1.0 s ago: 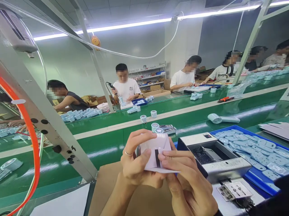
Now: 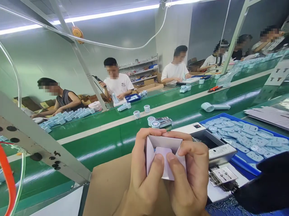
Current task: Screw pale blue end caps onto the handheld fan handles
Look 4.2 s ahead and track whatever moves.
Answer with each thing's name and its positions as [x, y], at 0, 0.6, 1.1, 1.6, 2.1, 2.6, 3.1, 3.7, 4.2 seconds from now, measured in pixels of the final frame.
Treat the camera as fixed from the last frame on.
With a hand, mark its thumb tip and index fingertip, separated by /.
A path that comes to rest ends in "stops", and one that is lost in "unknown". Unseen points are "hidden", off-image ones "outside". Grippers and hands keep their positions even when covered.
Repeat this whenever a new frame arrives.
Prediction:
left hand: [162, 152]/[162, 136] [159, 153]/[163, 137] [157, 151]/[164, 139] [163, 157]/[167, 126] [158, 150]/[163, 130] [158, 149]/[162, 128] [154, 150]/[159, 131] [152, 149]/[158, 131] [153, 157]/[159, 132]
right hand: [172, 152]/[175, 156] [171, 151]/[174, 160] [170, 151]/[172, 157] [174, 156]/[181, 152] [170, 153]/[176, 154] [169, 154]/[179, 158] [168, 155]/[176, 159] [167, 159]/[175, 160] [167, 161]/[174, 161]

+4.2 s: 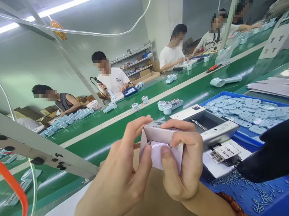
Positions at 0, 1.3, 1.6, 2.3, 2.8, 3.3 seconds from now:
white cardboard product box: [161, 147] [153, 145] [103, 124] [152, 147] [156, 146] [113, 134]
left hand: [149, 146]/[152, 119] [154, 158]/[150, 122] [117, 138]/[81, 105] [177, 185]/[152, 123] [176, 175]/[148, 111] [92, 148]/[72, 109]
right hand: [163, 147]/[170, 146] [173, 127]/[164, 126] [153, 131]/[151, 134] [183, 119]/[157, 103] [188, 126]/[160, 115] [150, 142]/[130, 121]

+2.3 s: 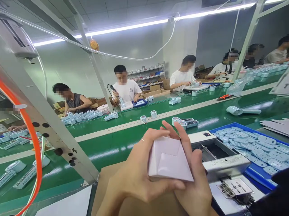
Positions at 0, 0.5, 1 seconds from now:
white cardboard product box: [169, 159] [172, 160] [131, 140]
left hand: [191, 199]/[173, 138] [191, 189]/[170, 128] [114, 148]/[104, 112]
right hand: [200, 141]/[176, 122] [203, 148]/[175, 133] [160, 156]/[146, 132]

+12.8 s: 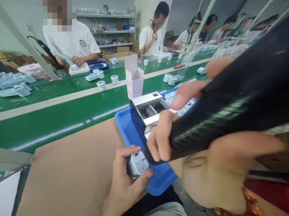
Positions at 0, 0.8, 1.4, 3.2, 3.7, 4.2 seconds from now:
pale blue handheld fan: [135, 165] [122, 137] hidden [97, 112] stops
pale blue handheld fan: hidden hidden hidden hidden outside [135, 196]
pale blue end cap: [141, 163] [130, 134] hidden [112, 110] stops
pale blue end cap: hidden hidden hidden [217, 146] [127, 213] [142, 199]
left hand: [149, 168]/[139, 152] [124, 139]/[110, 125] unknown

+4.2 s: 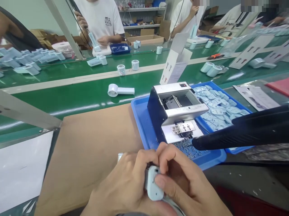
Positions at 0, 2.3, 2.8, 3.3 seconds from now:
black electric screwdriver: [244, 132] hidden hidden [282, 95]
pale blue handheld fan: [145, 177] [152, 160] [150, 159] [150, 154]
pale blue end cap: [154, 183] [162, 160] [160, 158] [157, 154]
left hand: outside/[155, 167] [180, 167]/[164, 148] [178, 175]/[162, 145] [172, 166]/[161, 144]

